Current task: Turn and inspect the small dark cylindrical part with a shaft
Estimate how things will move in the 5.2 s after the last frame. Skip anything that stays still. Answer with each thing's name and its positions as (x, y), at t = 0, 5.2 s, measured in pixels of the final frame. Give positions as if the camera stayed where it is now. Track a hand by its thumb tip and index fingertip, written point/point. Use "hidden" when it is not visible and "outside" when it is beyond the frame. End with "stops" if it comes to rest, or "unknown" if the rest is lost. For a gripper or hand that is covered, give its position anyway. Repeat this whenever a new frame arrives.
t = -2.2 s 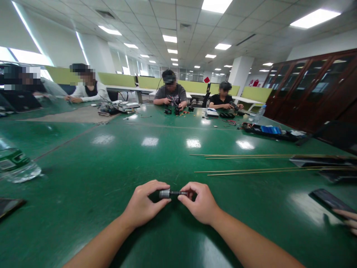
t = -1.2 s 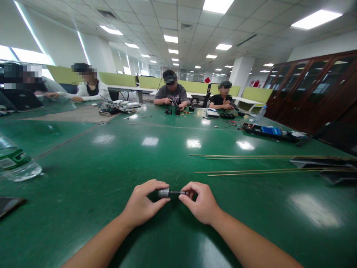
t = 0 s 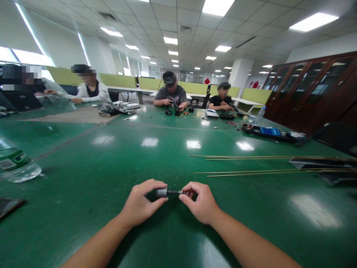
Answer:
small dark cylindrical part with shaft: (169, 192) (105, 190)
left hand: (165, 197)/(167, 187) (125, 192)/(121, 180)

